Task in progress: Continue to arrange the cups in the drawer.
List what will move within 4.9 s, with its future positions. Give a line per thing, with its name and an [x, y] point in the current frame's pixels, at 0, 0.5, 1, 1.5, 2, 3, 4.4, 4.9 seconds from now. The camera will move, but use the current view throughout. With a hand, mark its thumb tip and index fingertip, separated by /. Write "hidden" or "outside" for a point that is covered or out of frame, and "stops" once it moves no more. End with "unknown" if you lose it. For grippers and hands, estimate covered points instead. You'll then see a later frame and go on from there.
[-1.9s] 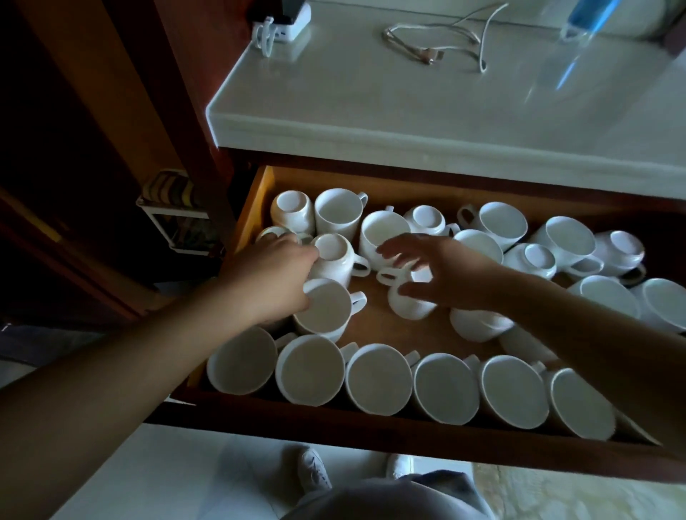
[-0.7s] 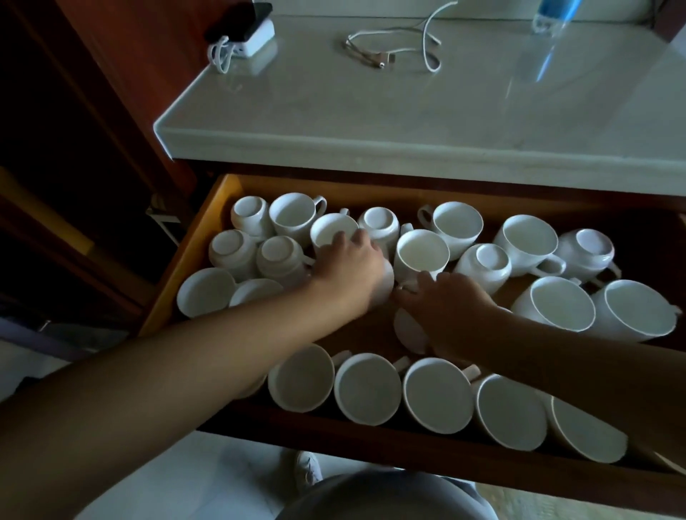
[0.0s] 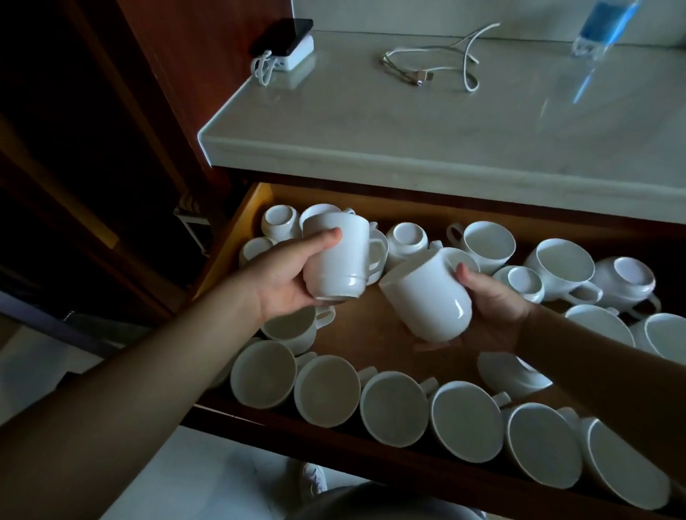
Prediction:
white mug: [338, 255] [349, 277] [356, 302] [358, 305] [358, 301] [351, 325] stops
white mug: [427, 296] [428, 294] [437, 308] [433, 320] [421, 329] [398, 338] [398, 343] [399, 344]
left hand: [342, 237]/[347, 235] [346, 251]/[362, 243] [367, 307]/[368, 264] [366, 307]/[366, 261] [366, 316]/[373, 263] [340, 353]/[371, 303] [369, 347]/[384, 319] [371, 348]/[388, 305]
right hand: [464, 278]/[401, 290] [452, 293]/[400, 290] [441, 317]/[408, 283] [426, 301]/[411, 286] [397, 340]/[410, 289] [379, 365]/[404, 302] [417, 321]/[398, 312] [419, 325]/[402, 318]

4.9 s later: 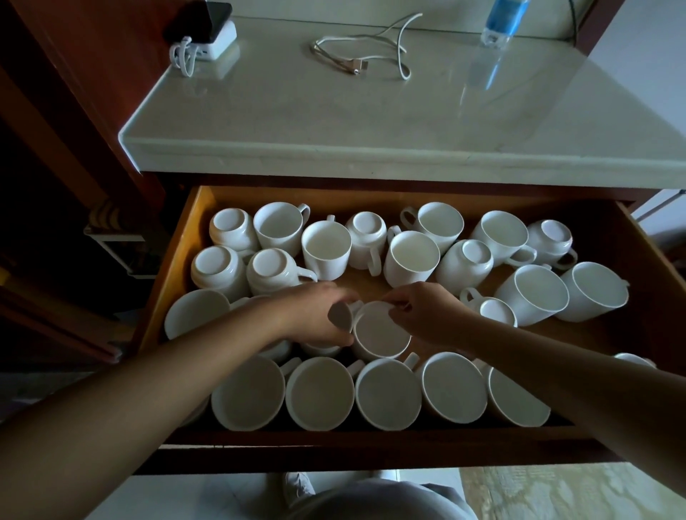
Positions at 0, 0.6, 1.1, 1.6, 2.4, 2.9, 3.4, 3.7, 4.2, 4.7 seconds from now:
white mug: [382, 331] [426, 330] stops
white mug: [492, 313] [492, 313] [501, 332] [523, 298] [481, 274] [540, 276] [484, 298] [483, 302] [475, 318] [443, 332]
white mug: [533, 295] [533, 295] [539, 297] [537, 300] [565, 307] [558, 302] [552, 299] [549, 311] [547, 315] [522, 322]
left hand: [355, 341]/[361, 296] [472, 318]/[496, 288] [521, 314]/[487, 319] [515, 281]/[506, 272] [440, 232]/[467, 241] [540, 276]/[527, 263] [515, 297]/[487, 270] [514, 301]/[483, 263] [519, 312]/[459, 293] [475, 310]/[420, 285]
right hand: [395, 310]/[377, 306] [516, 285]/[497, 260] [551, 318]/[516, 261] [541, 327]/[514, 271] [565, 320]/[536, 259] [563, 312]/[517, 259] [555, 314]/[516, 263] [549, 326]/[514, 274] [549, 335]/[509, 281] [520, 345]/[494, 291]

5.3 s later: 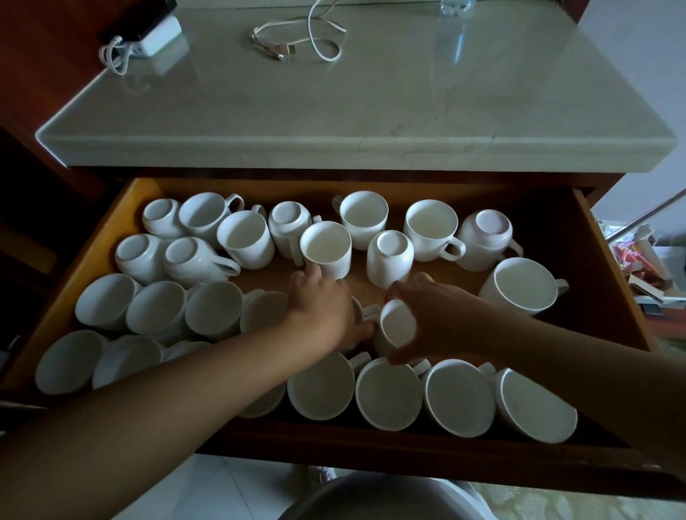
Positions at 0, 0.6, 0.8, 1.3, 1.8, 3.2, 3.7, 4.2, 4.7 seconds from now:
white mug: [389, 257] [389, 257] [389, 257] [389, 257] [389, 257] [401, 271] [450, 252] [488, 261] [486, 303]
white mug: [520, 286] [520, 286] [520, 286] [520, 286] [520, 286] [505, 303] [513, 305] [551, 310] [551, 310]
left hand: [374, 316]/[335, 289] [363, 334]/[370, 294] [361, 334]/[378, 293] [361, 336]/[381, 290] [382, 310]/[387, 281] [390, 246]/[392, 229] [474, 275]/[410, 229] [514, 276]/[454, 236] [512, 314]/[506, 267]
right hand: [386, 365]/[385, 298] [411, 320]/[392, 300] [422, 316]/[397, 305] [421, 312]/[388, 303] [425, 310]/[403, 303] [494, 321]/[481, 264] [489, 314]/[475, 262] [495, 261]/[475, 238] [519, 322]/[475, 225]

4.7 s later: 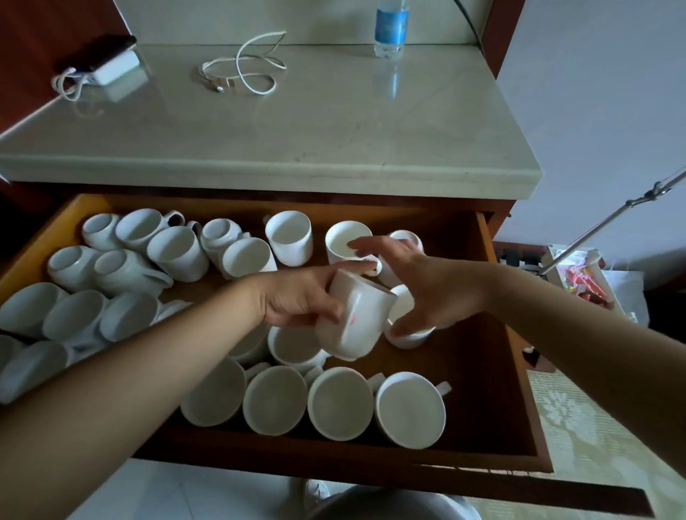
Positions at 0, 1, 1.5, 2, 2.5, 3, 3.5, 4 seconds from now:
white mug: [355, 314] [374, 312] [368, 320] [369, 328] [373, 317] [378, 337] [371, 347] [366, 347]
white mug: [407, 318] [414, 314] [424, 324] [424, 323] [425, 329] [425, 334] [430, 339] [433, 348]
left hand: [361, 323]/[386, 282] [395, 338]/[373, 271] [390, 331]/[365, 282] [396, 334]/[358, 293] [412, 338]/[366, 272] [397, 373]/[388, 304] [392, 359]/[370, 317] [402, 349]/[361, 316]
right hand: [388, 333]/[353, 243] [403, 342]/[386, 276] [410, 344]/[402, 285] [415, 346]/[398, 275] [415, 351]/[403, 289] [411, 363]/[398, 299] [416, 364]/[400, 299] [424, 384]/[399, 309]

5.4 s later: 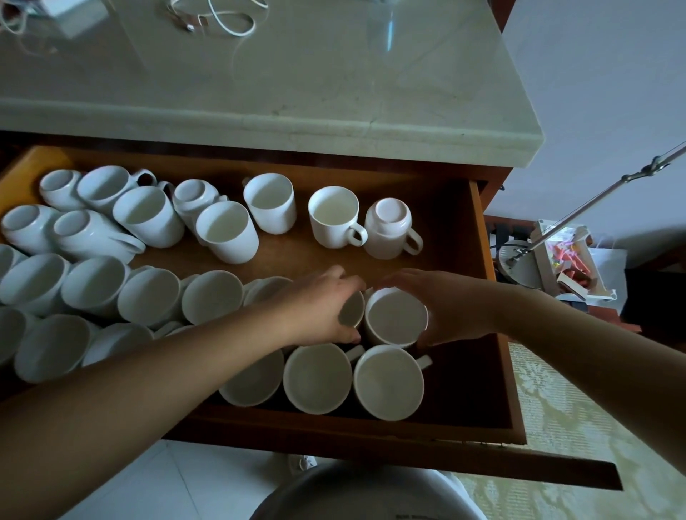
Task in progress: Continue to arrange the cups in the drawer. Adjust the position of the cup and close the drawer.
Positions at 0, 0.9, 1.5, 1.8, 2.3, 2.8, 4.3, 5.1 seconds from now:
white mug: [397, 316] [392, 320] [382, 324] hidden hidden hidden hidden hidden
white mug: [30, 228] [30, 228] [30, 228] [30, 228] [53, 234] [50, 226] outside outside
white mug: [88, 236] [88, 236] [88, 236] [88, 236] [88, 236] [88, 236] [52, 197] [82, 200]
left hand: [365, 332]/[367, 280] [313, 288]/[306, 294] [237, 279]/[233, 274] [40, 224]/[71, 210] [42, 232]/[58, 221] [49, 236]/[54, 217] outside outside
right hand: [410, 348]/[375, 281] [379, 302]/[360, 294] [278, 292]/[264, 267] [115, 254]/[120, 238] [117, 222]/[112, 205] [133, 215]/[131, 212] [36, 206]/[54, 153] [77, 154]/[37, 188]

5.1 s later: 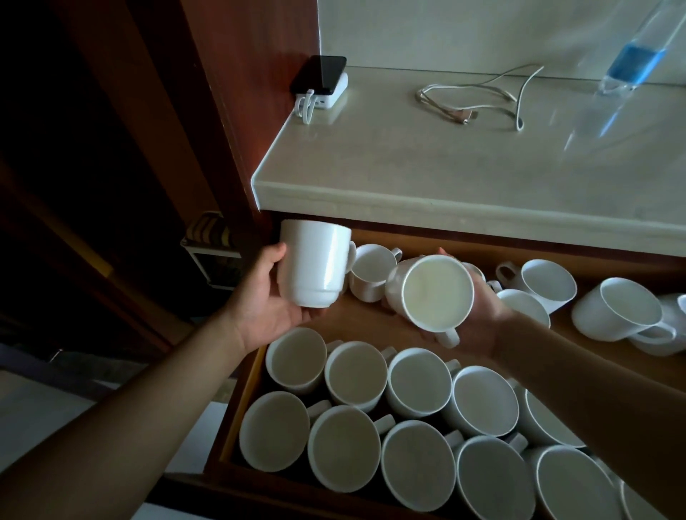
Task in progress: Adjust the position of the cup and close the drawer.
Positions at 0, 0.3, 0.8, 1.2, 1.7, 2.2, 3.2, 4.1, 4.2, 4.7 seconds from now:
white mug: [314, 263] [321, 266] [328, 266] [332, 278] [332, 290] [324, 301] [309, 309] [317, 313] [323, 307] [323, 307]
white mug: [431, 293] [415, 291] [415, 281] [404, 292] [385, 312] [376, 315] [365, 319] stops
left hand: [293, 245]/[326, 254] [312, 253]/[334, 256] [319, 256]/[338, 250] [345, 272]/[337, 242] [332, 313]/[337, 254] [321, 331]/[346, 286] [347, 292]/[352, 280] [350, 289]/[353, 282] [371, 282]/[376, 268] [453, 310]/[422, 262]
right hand: [441, 250]/[405, 282] [445, 250]/[397, 279] [443, 244]/[394, 276] [415, 289]/[404, 294] [390, 287]/[396, 304] [388, 305]/[390, 314] [381, 317]/[369, 308] [402, 308]/[384, 294] [438, 296]/[420, 283] [551, 345]/[498, 291]

